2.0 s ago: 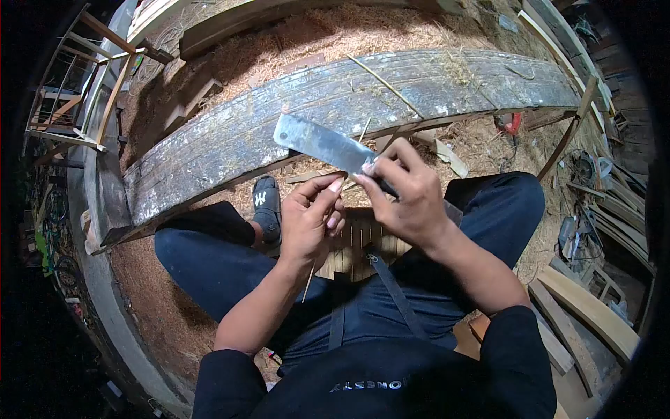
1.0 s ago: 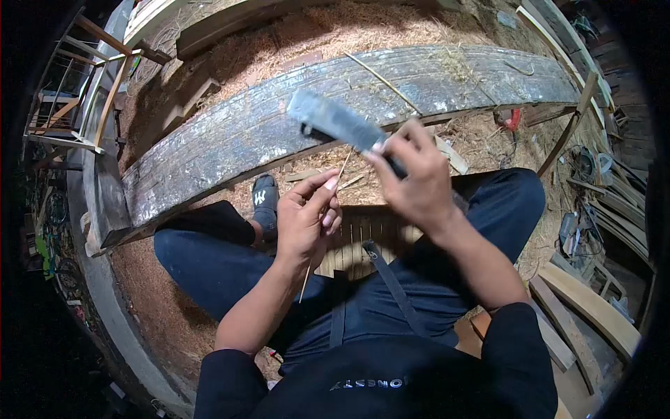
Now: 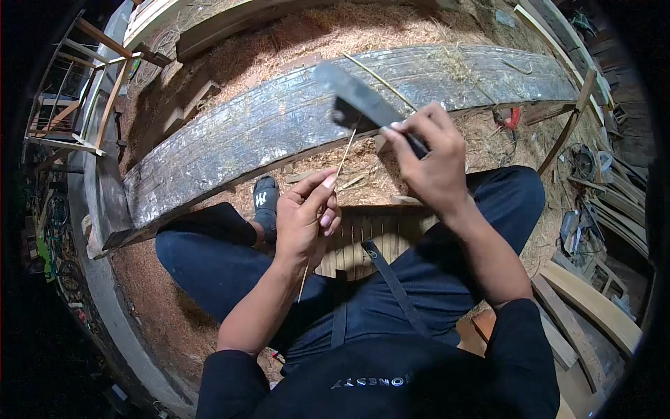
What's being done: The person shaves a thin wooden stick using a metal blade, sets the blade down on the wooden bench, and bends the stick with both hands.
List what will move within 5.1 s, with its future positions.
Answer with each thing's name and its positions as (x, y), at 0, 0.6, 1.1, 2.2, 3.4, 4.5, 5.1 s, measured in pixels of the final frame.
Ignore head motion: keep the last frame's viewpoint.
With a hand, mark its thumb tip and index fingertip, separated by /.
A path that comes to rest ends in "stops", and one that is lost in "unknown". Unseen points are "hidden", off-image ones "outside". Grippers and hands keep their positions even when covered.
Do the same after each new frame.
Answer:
metal cleaver blade: (368, 104) (400, 125) (384, 128) (337, 128) (332, 143) (322, 161) (343, 139)
thin wooden stick: (334, 185) (334, 176) (330, 168) (327, 176) (324, 177) (327, 182) (331, 178)
left hand: (330, 179)/(335, 168) (337, 169)/(343, 154) (330, 159)/(334, 179) (329, 167)/(331, 155) (325, 168)/(329, 167) (328, 172)/(329, 174) (334, 167)/(337, 164)
right hand: (392, 131)/(405, 131) (419, 121)/(392, 137) (397, 155)/(379, 145) (368, 191)/(361, 146) (375, 194)/(357, 156) (371, 200)/(349, 160) (385, 190)/(369, 150)

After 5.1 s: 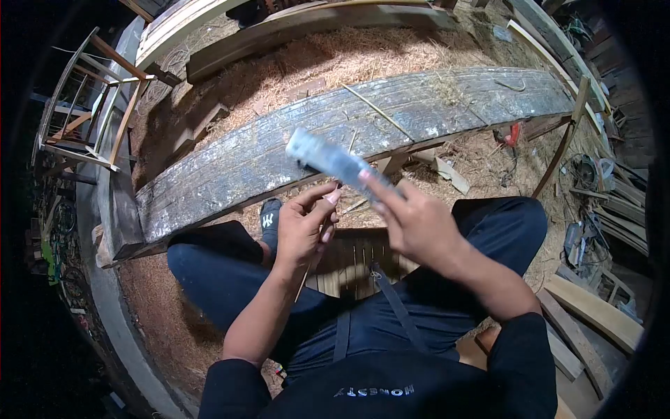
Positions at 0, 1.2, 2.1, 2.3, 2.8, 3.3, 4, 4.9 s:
metal cleaver blade: (341, 166) (335, 175) (347, 161) (357, 148) (348, 154) (346, 151) (399, 115) (445, 115)
thin wooden stick: (331, 202) (331, 205) (334, 197) (334, 199) (334, 198) (332, 198) (342, 201) (357, 220)
left hand: (333, 191)/(336, 189) (335, 197)/(336, 189) (333, 196)/(337, 187) (334, 198)/(337, 188) (333, 194)/(337, 187) (331, 196)/(338, 192) (340, 200)/(350, 193) (358, 216)/(370, 203)
right hand: (380, 213)/(365, 175) (377, 220)/(359, 186) (384, 208)/(372, 174) (389, 198)/(380, 160) (380, 207)/(367, 170) (382, 201)/(370, 164) (402, 161)/(404, 143) (418, 144)/(423, 134)

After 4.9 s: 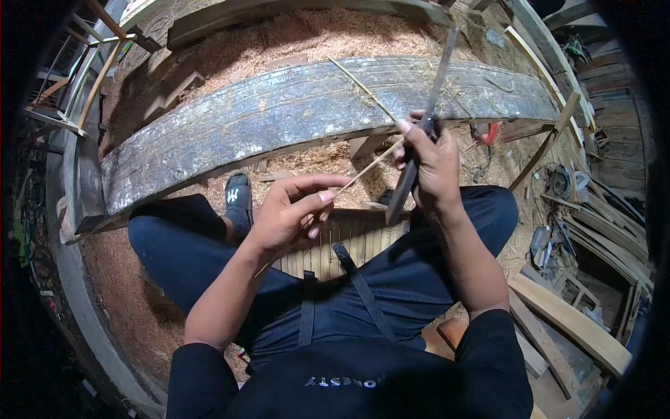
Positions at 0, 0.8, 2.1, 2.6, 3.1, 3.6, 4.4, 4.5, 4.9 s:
metal cleaver blade: (433, 100) (432, 92) (295, 166) (296, 159) (301, 155) (310, 146) (308, 150) (324, 127) (311, 148)
thin wooden stick: (331, 197) (325, 186) (303, 186) (305, 183) (308, 181) stops
left hand: (332, 193)/(345, 180) (323, 184)/(335, 170) (307, 172)/(311, 175) (307, 173)/(312, 171) stops
right hand: (403, 125)/(408, 116) (409, 117)/(398, 108) (331, 195)/(334, 178) (333, 189)/(337, 170) (336, 191)/(342, 170) (342, 187)/(349, 167) (346, 187)/(348, 166) (354, 165)/(363, 145) (344, 183)/(350, 164)

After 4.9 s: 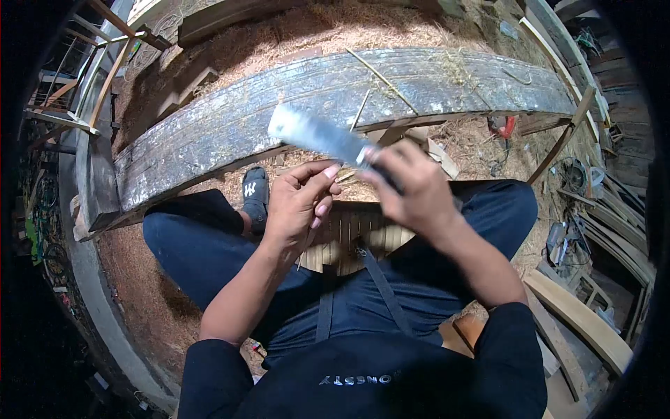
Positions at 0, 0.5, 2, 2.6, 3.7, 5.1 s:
metal cleaver blade: (333, 140) (333, 137) (359, 112) (349, 129) (347, 112) (323, 135)
left hand: (333, 168)/(337, 164) (331, 167)/(338, 166) (334, 176)/(339, 174) (332, 178)/(338, 178) (325, 179)/(337, 178) (322, 178)/(334, 174)
right hand: (367, 175)/(372, 156) (366, 182)/(369, 164) (390, 150)/(397, 134) (381, 167)/(387, 150) (374, 149)/(381, 131) (360, 169)/(364, 148)

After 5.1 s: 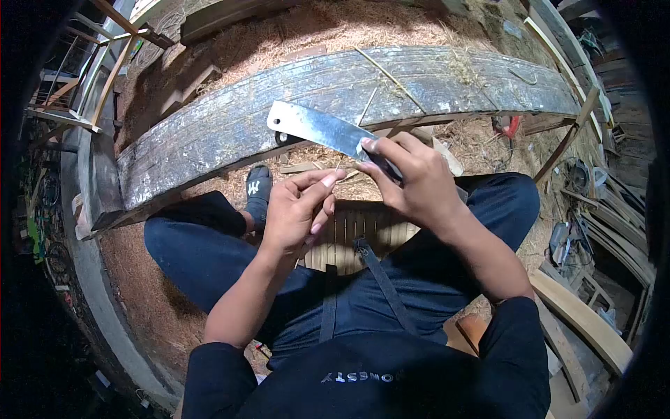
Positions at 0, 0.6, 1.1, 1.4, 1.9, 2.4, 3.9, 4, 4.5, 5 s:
metal cleaver blade: (331, 133) (350, 107) (347, 108) (348, 105) (351, 102) (355, 99) (310, 143) (320, 124) (315, 129) (321, 124)
thin wooden stick: (332, 178) (334, 178) (335, 181) (333, 179) (334, 180) (335, 183) (329, 168) (333, 157) stops
left hand: (329, 177)/(342, 173) (330, 178)/(343, 176) (329, 183)/(342, 180) (329, 180)/(343, 177) (329, 180)/(342, 178) (330, 187)/(343, 188) (330, 157)/(338, 165) (331, 153)/(338, 165) (330, 156)/(338, 169) (331, 161)/(340, 170)
right hand: (368, 168)/(373, 147) (375, 143)/(384, 128) (379, 146)/(386, 126) (379, 141)/(385, 120) (377, 137)/(386, 120) (378, 132)/(387, 115) (367, 184)/(362, 160) (376, 167)/(374, 143) (372, 169)/(369, 141) (372, 165)/(370, 138)

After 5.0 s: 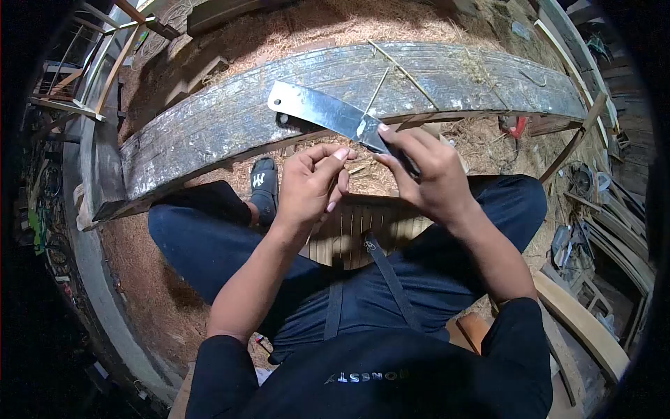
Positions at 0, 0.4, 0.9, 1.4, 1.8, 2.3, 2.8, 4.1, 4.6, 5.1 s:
metal cleaver blade: (334, 115) (332, 115) (352, 101) (351, 110) (358, 112) (435, 112) (478, 81) (362, 152) (365, 155) (392, 135)
thin wooden stick: (344, 153) (345, 157) (344, 163) (343, 168) (337, 171) (344, 166) (386, 181) (365, 176) (365, 181) (375, 174)
left hand: (343, 153)/(352, 162) (342, 154)/(355, 163) (342, 160)/(353, 168) (338, 165)/(350, 172) (333, 169)/(343, 177) (335, 174)/(347, 182) (374, 191)/(377, 196) (364, 173)/(367, 165) (364, 175)/(374, 170) (367, 175)/(378, 167)
right hand: (385, 159)/(384, 132) (385, 160)/(385, 134) (397, 145)/(400, 121) (403, 160)/(402, 135) (409, 158)/(410, 133) (436, 137)/(442, 121) (440, 113)/(432, 118) (387, 198)/(393, 146) (393, 196)/(399, 138) (410, 188)/(409, 129)

